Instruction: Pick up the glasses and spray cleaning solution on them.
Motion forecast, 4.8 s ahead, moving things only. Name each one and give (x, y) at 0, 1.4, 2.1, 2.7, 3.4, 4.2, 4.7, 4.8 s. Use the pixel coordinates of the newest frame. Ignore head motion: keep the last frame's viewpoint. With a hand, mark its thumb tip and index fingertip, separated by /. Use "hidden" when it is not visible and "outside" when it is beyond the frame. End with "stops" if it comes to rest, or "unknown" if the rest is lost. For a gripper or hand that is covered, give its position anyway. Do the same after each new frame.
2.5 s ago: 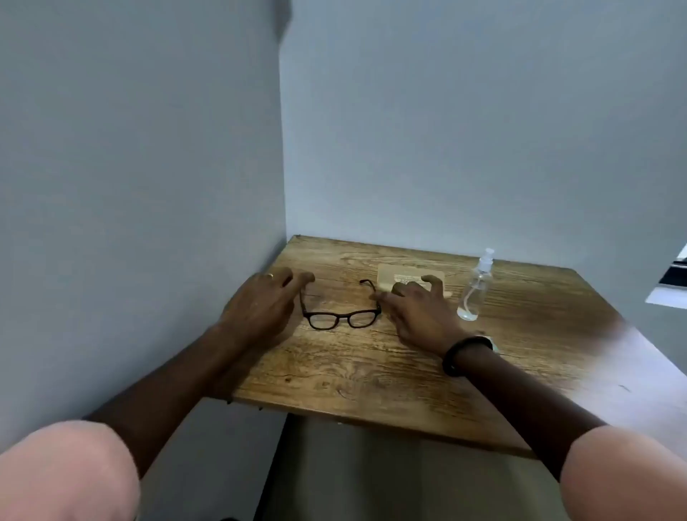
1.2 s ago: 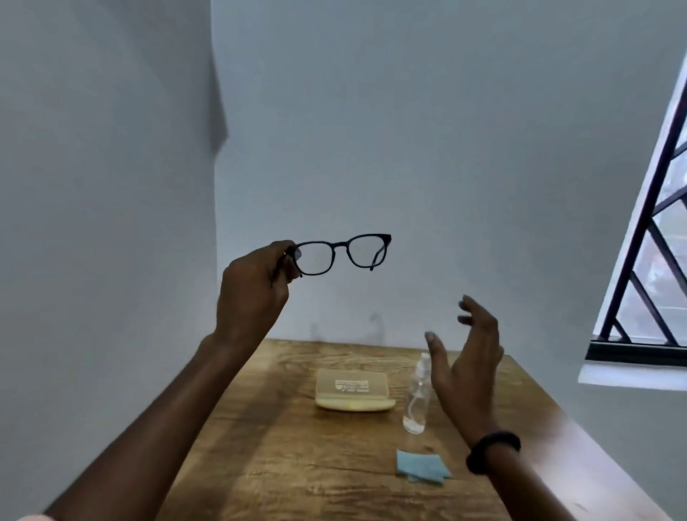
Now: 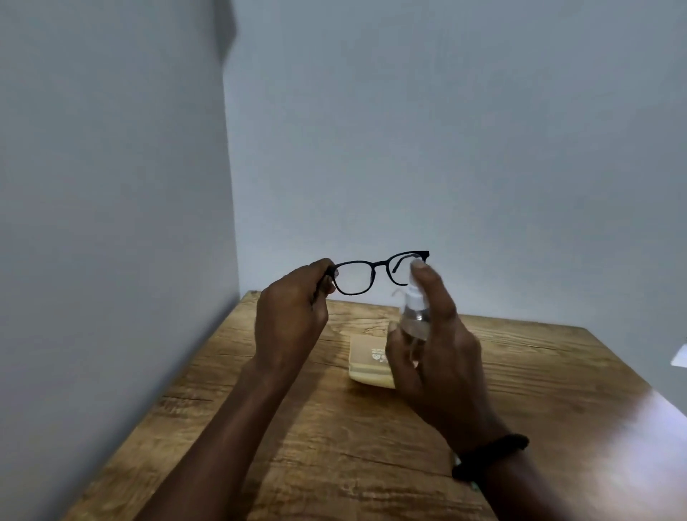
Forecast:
black-framed glasses: (380, 267) (390, 261) (389, 262) (405, 281) (427, 313) (430, 315) (434, 308) (429, 296)
clear spray bottle: (415, 317) (459, 333) (459, 336) (467, 335) (476, 334) (475, 352) (472, 356) (470, 357)
left hand: (322, 278)/(335, 271) (327, 279)/(342, 269) (325, 282)/(341, 269) (342, 294)/(357, 283) (409, 328)/(420, 306) (406, 325)/(415, 311) (392, 315)/(398, 310) (383, 305)/(387, 300)
right hand: (393, 327)/(417, 263) (427, 331)/(457, 270) (429, 331)/(452, 276) (444, 325)/(457, 316) (465, 324)/(468, 320) (440, 328)/(443, 323) (437, 320)/(446, 321) (447, 325)/(448, 318)

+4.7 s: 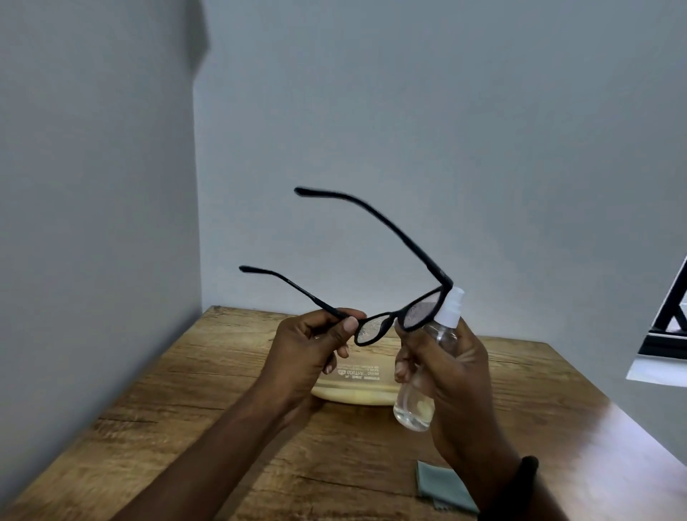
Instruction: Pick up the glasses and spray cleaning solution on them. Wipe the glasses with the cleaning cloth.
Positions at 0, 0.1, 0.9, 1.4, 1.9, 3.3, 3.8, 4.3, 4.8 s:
black-framed glasses: (397, 317) (393, 305) (368, 285) (377, 290) (364, 277) (378, 311) (370, 306) stops
clear spray bottle: (429, 360) (428, 361) (385, 362) (380, 365) (424, 341) (464, 391) (463, 382) stops
light blue cleaning cloth: (444, 487) (444, 487) (444, 487) (444, 487) (444, 487) (444, 487) (444, 487) (441, 520) outside
left hand: (353, 322)/(361, 318) (345, 313)/(349, 308) (301, 299)/(312, 283) (312, 302)/(322, 286) (299, 291)/(307, 277) (320, 306)/(323, 298) (311, 302)/(314, 295) (313, 298)/(314, 292) (313, 296)/(314, 290)
right hand: (397, 325)/(405, 326) (406, 330)/(408, 324) (356, 355)/(375, 302) (350, 356)/(364, 305) (392, 334)/(418, 287) (443, 360)/(457, 343) (480, 344)/(509, 333) (446, 467)/(426, 454) (445, 463)/(441, 466)

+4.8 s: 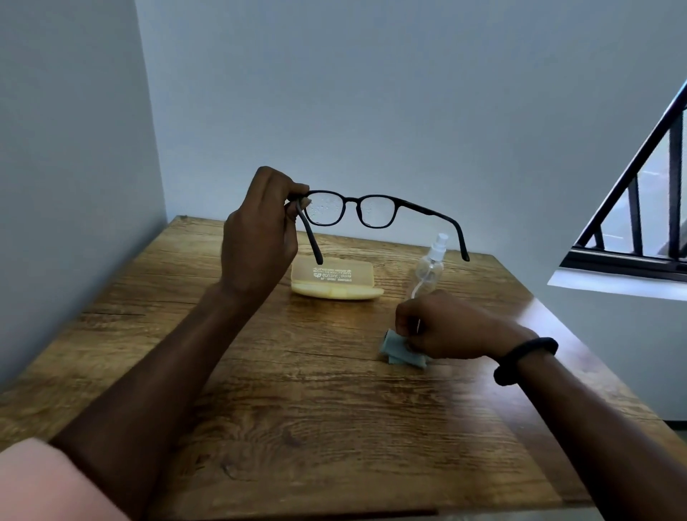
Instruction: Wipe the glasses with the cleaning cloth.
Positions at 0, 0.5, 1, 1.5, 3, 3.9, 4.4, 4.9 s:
black-framed glasses: (351, 202) (343, 190) (337, 200) (350, 215) (340, 212) (343, 204) (348, 210) (348, 217)
light blue cleaning cloth: (403, 349) (354, 277) (344, 172) (343, 195) (359, 204) (366, 199) (377, 198) (372, 198)
left hand: (298, 194)/(298, 189) (292, 191)/(290, 184) (293, 202)/(299, 191) (300, 216)/(315, 204) (284, 211)/(303, 199) (274, 207)/(297, 194) (282, 211)/(306, 196) (288, 219)/(308, 204)
right hand: (407, 337)/(405, 337) (379, 272)/(359, 278) (356, 201)/(359, 177) (343, 215)/(339, 205) (349, 220)/(349, 213) (363, 221)/(358, 216) (374, 217)/(371, 210) (367, 214)/(365, 208)

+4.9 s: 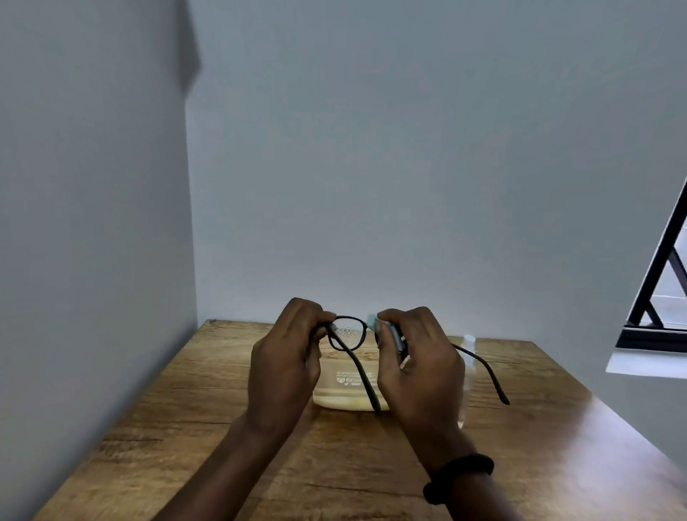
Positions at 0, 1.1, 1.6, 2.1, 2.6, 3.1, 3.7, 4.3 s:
black-framed glasses: (367, 327) (384, 310) (384, 306) (364, 302) (342, 291) (327, 287) (352, 297) (341, 344)
light blue cleaning cloth: (385, 330) (358, 337) (372, 345) (369, 346) (392, 331) (395, 326) (362, 330) (384, 339)
left hand: (308, 332)/(327, 317) (331, 337)/(334, 333) (345, 338)/(342, 341) (348, 335)/(341, 340) (324, 324)/(320, 325) (334, 323)/(326, 327) (354, 343)/(346, 345) (297, 305)/(310, 309)
right hand: (386, 324)/(383, 318) (353, 345)/(349, 325) (363, 337)/(362, 328) (361, 335)/(364, 328) (392, 316)/(394, 313) (400, 315)/(399, 306) (361, 339)/(359, 317) (386, 347)/(380, 330)

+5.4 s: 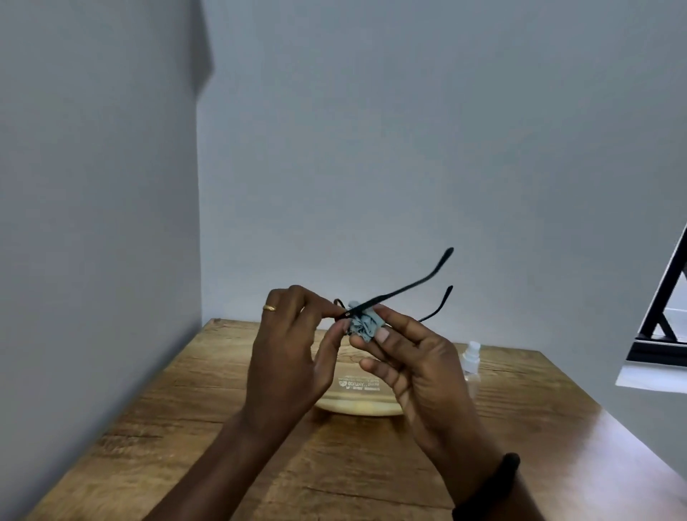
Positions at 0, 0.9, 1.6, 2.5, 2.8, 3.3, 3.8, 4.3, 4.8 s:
black-framed glasses: (354, 313) (378, 337) (346, 332) (346, 324) (353, 316) (359, 304) (350, 302) (348, 330) (343, 337)
light blue cleaning cloth: (365, 321) (377, 329) (413, 308) (406, 293) (366, 321) (387, 321) (441, 303) (463, 293) (351, 348)
left hand: (336, 319)/(335, 310) (340, 327)/(349, 321) (322, 309)/(330, 302) (322, 299)/(322, 294) (333, 313)/(335, 305) (352, 319)/(345, 313) (341, 312)/(336, 307) (329, 307)/(327, 301) (325, 305)/(323, 307)
right hand: (379, 333)/(370, 310) (365, 338)/(373, 328) (398, 322)/(407, 310) (407, 315)/(399, 284) (362, 334)/(354, 310) (383, 323)/(376, 314) (436, 302)/(424, 295) (460, 298)/(449, 286) (348, 359)/(346, 331)

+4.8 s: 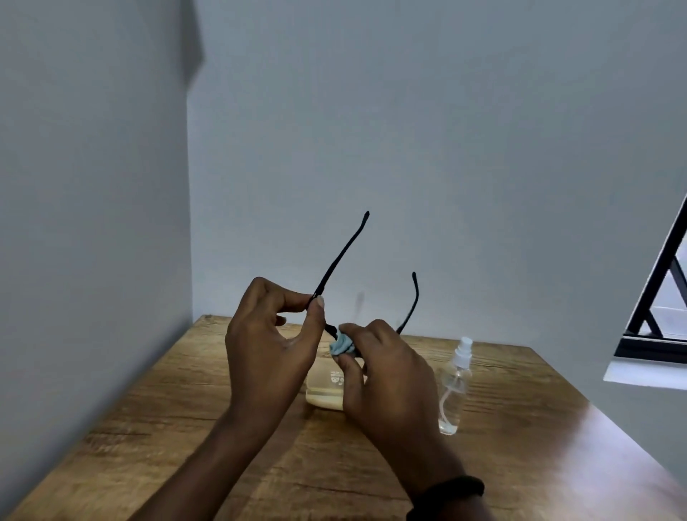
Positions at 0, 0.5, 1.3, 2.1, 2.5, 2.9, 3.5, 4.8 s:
black-framed glasses: (335, 332) (350, 332) (369, 330) (366, 322) (364, 311) (362, 317) (365, 311) (358, 312)
light blue cleaning cloth: (342, 344) (358, 337) (378, 327) (364, 320) (340, 333) (363, 317) (340, 330) (368, 314)
left hand: (316, 300)/(315, 302) (309, 298)/(311, 304) (313, 315)/(321, 300) (326, 313)/(331, 304) (310, 308)/(318, 299) (317, 313)/(324, 303) (309, 312)/(317, 300) (308, 308)/(316, 299)
right hand: (340, 354)/(338, 326) (377, 362)/(364, 333) (389, 335)/(376, 317) (382, 335)/(375, 314) (373, 349)/(347, 326) (396, 340)/(369, 306) (378, 348)/(347, 319) (405, 345)/(373, 302)

